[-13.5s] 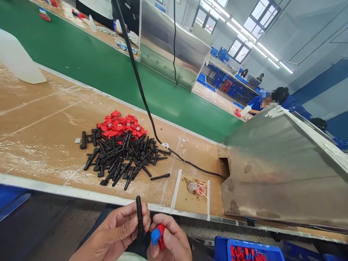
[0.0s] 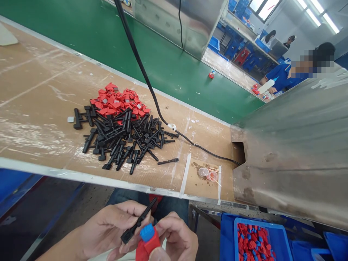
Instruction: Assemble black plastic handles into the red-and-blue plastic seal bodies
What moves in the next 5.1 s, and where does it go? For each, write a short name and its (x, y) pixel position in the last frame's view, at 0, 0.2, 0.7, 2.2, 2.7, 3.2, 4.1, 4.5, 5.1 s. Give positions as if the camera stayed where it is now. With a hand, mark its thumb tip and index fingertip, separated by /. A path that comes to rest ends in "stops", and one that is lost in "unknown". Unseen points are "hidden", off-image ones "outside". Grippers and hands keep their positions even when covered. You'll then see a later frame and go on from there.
red-and-blue plastic seal body: (147, 243) (153, 237) (151, 234) (152, 232) (149, 231) (154, 223) (168, 224) (185, 221) (174, 223)
black plastic handle: (139, 221) (141, 221) (144, 218) (146, 219) hidden hidden (142, 220) (147, 216) (154, 220)
left hand: (136, 218)/(142, 233) (141, 218)/(150, 226) (143, 216)/(149, 219) (149, 212)/(146, 217) unknown
right hand: (148, 258)/(156, 225) (154, 247)/(156, 223) (151, 248)/(158, 223) (153, 243)/(158, 222) (149, 242)/(151, 226) (155, 232)/(157, 217) (173, 230)/(175, 211) (192, 229)/(188, 207) (178, 224)/(171, 203)

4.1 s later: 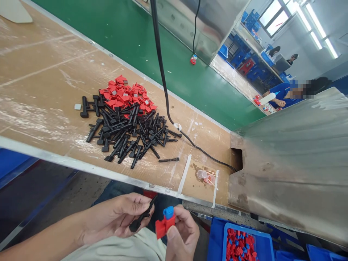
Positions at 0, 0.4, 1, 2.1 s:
red-and-blue plastic seal body: (166, 222) (183, 221) (172, 222) (174, 206)
black plastic handle: (142, 215) (148, 213) (154, 217) (156, 201)
left hand: (153, 206)/(146, 218) (154, 203)/(145, 215) (169, 208)/(155, 222) (148, 206)/(157, 197)
right hand: (170, 228)/(173, 210) (190, 229)/(186, 207) (176, 223)/(170, 202) (181, 208)/(170, 199)

